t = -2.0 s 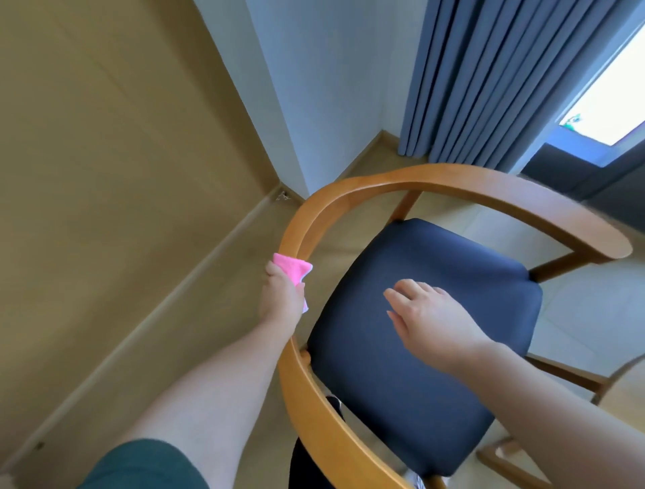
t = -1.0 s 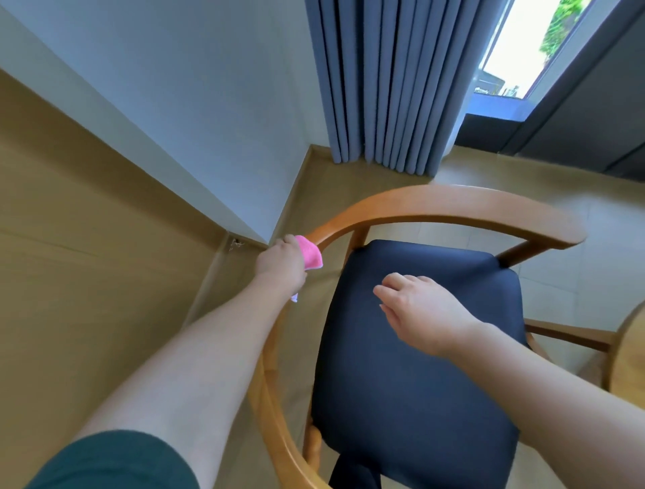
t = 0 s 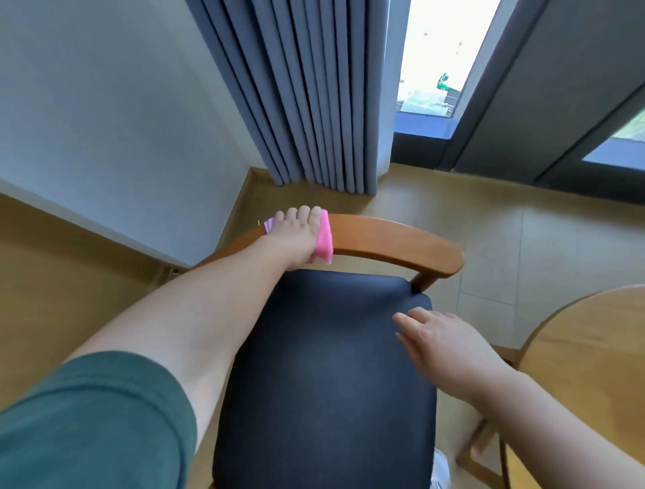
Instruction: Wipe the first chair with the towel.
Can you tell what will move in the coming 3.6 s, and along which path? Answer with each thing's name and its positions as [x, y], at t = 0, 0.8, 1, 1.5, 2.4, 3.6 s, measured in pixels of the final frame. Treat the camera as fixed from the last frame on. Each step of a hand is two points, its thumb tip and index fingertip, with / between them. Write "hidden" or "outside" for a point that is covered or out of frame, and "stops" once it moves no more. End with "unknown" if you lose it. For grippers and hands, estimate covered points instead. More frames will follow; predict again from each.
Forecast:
pink towel: [321, 237] [435, 262] [448, 270] [494, 331] [328, 488] [413, 272]
left hand: [311, 257]/[316, 202] [424, 275]/[445, 228] [438, 278]/[461, 239] [472, 319]/[497, 312] outside [292, 439]/[309, 417]
right hand: [396, 328]/[396, 326] [468, 336]/[458, 328] [487, 344]/[477, 336] [534, 399]/[521, 382] [341, 478]/[348, 473] [439, 299]/[418, 295]

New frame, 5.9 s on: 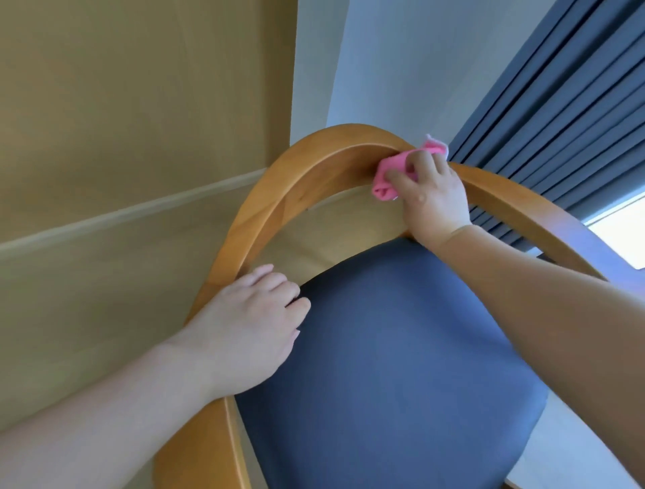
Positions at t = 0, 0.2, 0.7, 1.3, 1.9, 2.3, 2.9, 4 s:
pink towel: [401, 169] [409, 171] [301, 205] [386, 162] [260, 234] [215, 392] outside hidden
left hand: [301, 330]/[305, 310] [281, 319]/[290, 301] [236, 318]/[256, 298] [191, 287]/[218, 259] [168, 294]/[197, 264] [98, 413]/[149, 363] outside unknown
right hand: [417, 190]/[398, 177] [423, 194]/[426, 164] [309, 231]/[308, 204] [385, 157]/[388, 164] [252, 242]/[270, 225] [223, 399]/[209, 386] outside unknown

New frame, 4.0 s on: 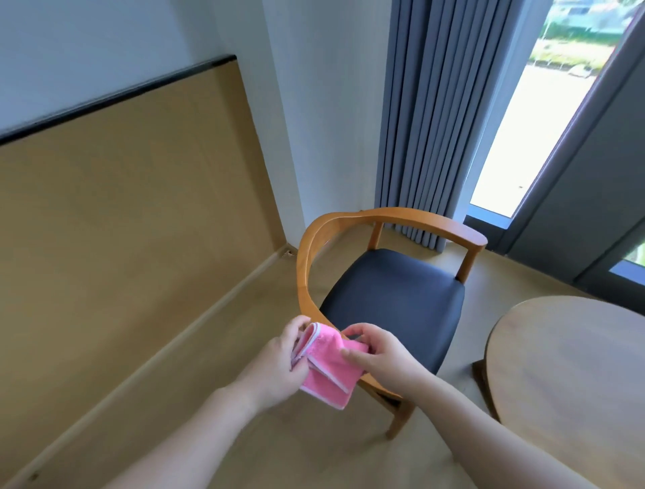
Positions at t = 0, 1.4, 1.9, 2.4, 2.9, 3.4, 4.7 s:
pink towel: [329, 364] [288, 436] [321, 416] [422, 437] [407, 402] [396, 418] [392, 401]
left hand: [306, 358]/[314, 320] [268, 425]/[277, 424] [309, 407]/[317, 402] [335, 404]/[346, 398] [330, 394]/[340, 391] [330, 403]/[338, 403] [308, 392]/[317, 392]
right hand: [338, 349]/[340, 338] [297, 448]/[302, 439] [328, 420]/[328, 420] [422, 440]/[423, 434] [401, 393]/[409, 401] [393, 412]/[387, 416] [394, 405]/[379, 394]

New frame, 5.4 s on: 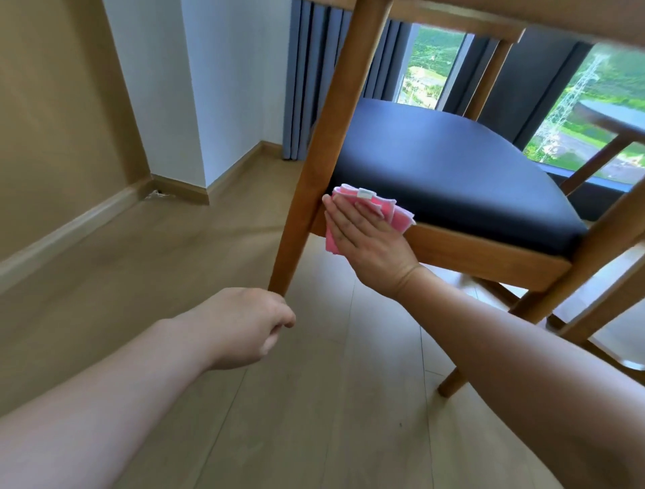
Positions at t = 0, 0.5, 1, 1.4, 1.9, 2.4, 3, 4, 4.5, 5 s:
pink towel: [367, 216] [423, 236] [506, 256] [364, 224] [332, 127] [334, 56] [287, 209] [291, 194] [216, 196] hidden
left hand: [290, 318]/[305, 317] [316, 322]/[331, 319] [332, 328]/[345, 326] [288, 312]/[301, 313] [280, 281]/[289, 293] [268, 272]/[290, 274] [235, 294]/[249, 304] [229, 307]/[248, 309] [129, 273]/[161, 270] unknown
right hand: [352, 239]/[329, 205] [427, 262]/[400, 240] [515, 280]/[477, 259] [372, 252]/[343, 225] [371, 164]/[329, 144] [351, 109]/[309, 87] [303, 249]/[279, 228] [310, 236]/[287, 216] [247, 188]/[218, 200] unknown

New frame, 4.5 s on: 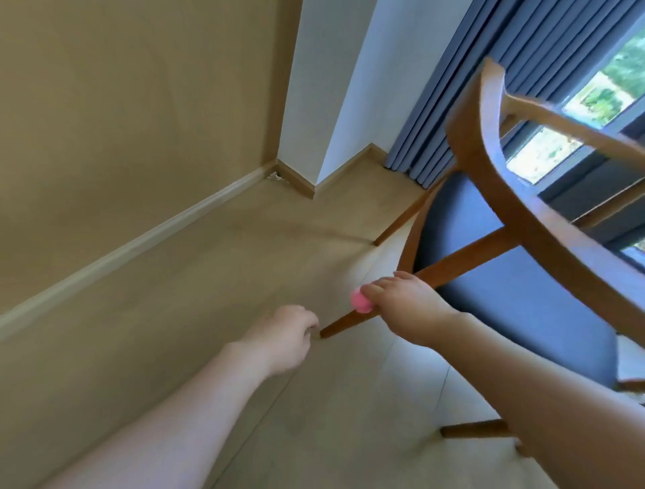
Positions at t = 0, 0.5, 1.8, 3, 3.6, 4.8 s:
pink towel: [363, 300] hidden outside [434, 100] [479, 77] [514, 187]

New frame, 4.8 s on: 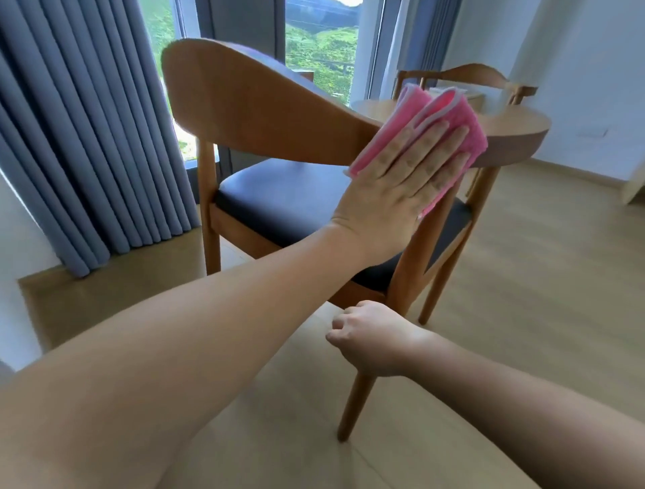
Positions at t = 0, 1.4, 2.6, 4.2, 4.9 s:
pink towel: [423, 136] [159, 74] [201, 228] [344, 293] [346, 291]
left hand: [430, 189]/[464, 145] [161, 81]/[171, 65] [207, 218]/[195, 218] [377, 291]/[338, 277] [379, 291]/[330, 273]
right hand: [340, 344]/[337, 343] [251, 279]/[254, 282] [285, 334]/[286, 337] [388, 434]/[388, 425] [387, 370]/[378, 368]

